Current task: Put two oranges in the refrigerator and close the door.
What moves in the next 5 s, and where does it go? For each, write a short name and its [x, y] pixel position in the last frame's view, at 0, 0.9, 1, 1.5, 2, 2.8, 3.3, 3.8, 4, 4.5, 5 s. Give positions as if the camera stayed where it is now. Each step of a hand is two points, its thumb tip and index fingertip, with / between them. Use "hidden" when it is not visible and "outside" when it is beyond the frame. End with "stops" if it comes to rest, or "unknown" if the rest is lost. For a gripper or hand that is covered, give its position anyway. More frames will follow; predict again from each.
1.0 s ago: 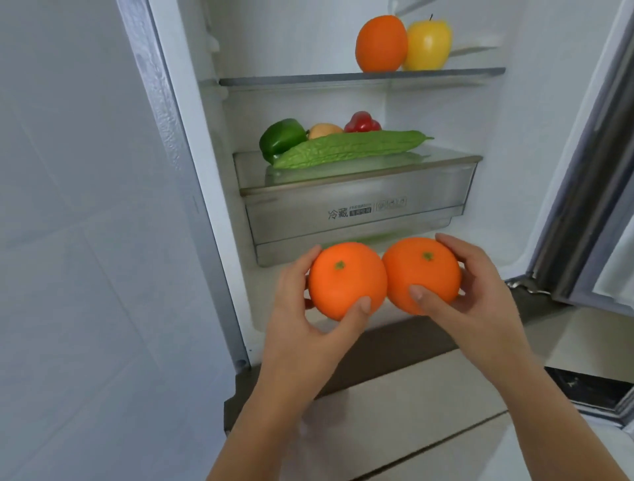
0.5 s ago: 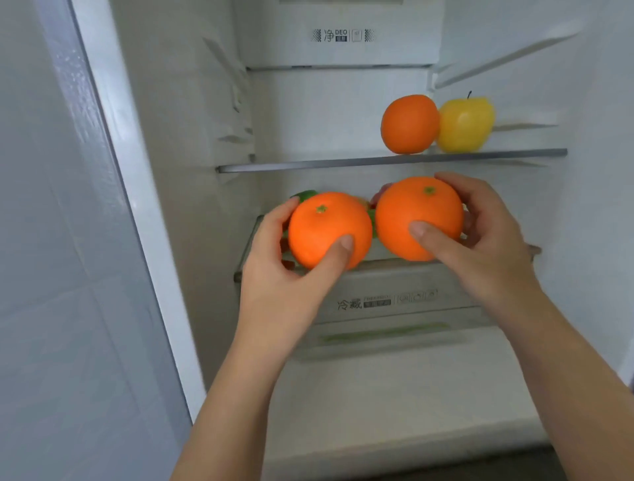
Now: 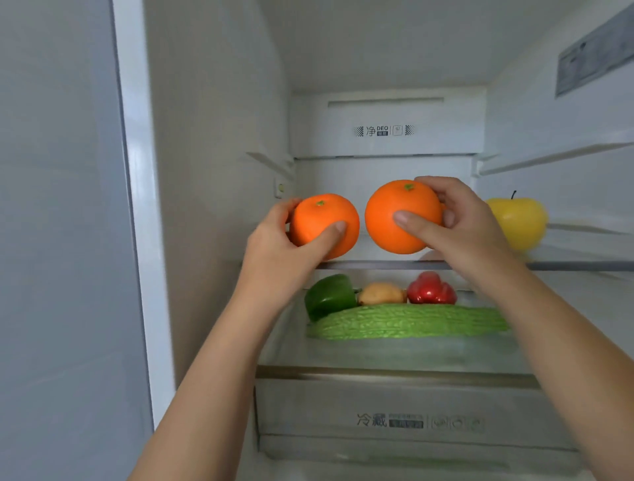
orange: [403, 216] [386, 224] stops
left hand: [346, 220]/[314, 193] [339, 230]/[318, 198] [338, 229]/[316, 195] [341, 229]/[320, 187] [351, 371]/[342, 319] outside unknown
right hand: [396, 211]/[411, 176] [382, 221]/[390, 188] [382, 221]/[392, 184] [387, 222]/[395, 177] [390, 344]/[390, 304] outside unknown

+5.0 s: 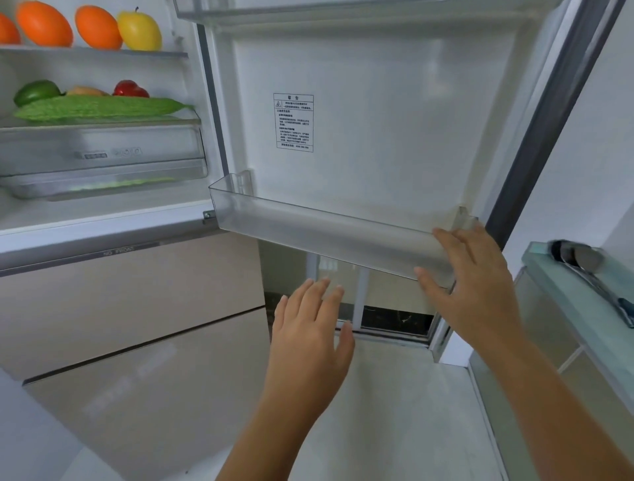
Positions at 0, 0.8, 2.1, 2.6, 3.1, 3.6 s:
refrigerator door: [381, 134] [380, 147] [143, 150] [95, 136] [109, 115] [129, 108]
left hand: [346, 322]/[338, 291] [235, 474]/[235, 403] outside outside outside outside
right hand: [420, 264]/[437, 233] [260, 412]/[282, 332] outside outside outside outside

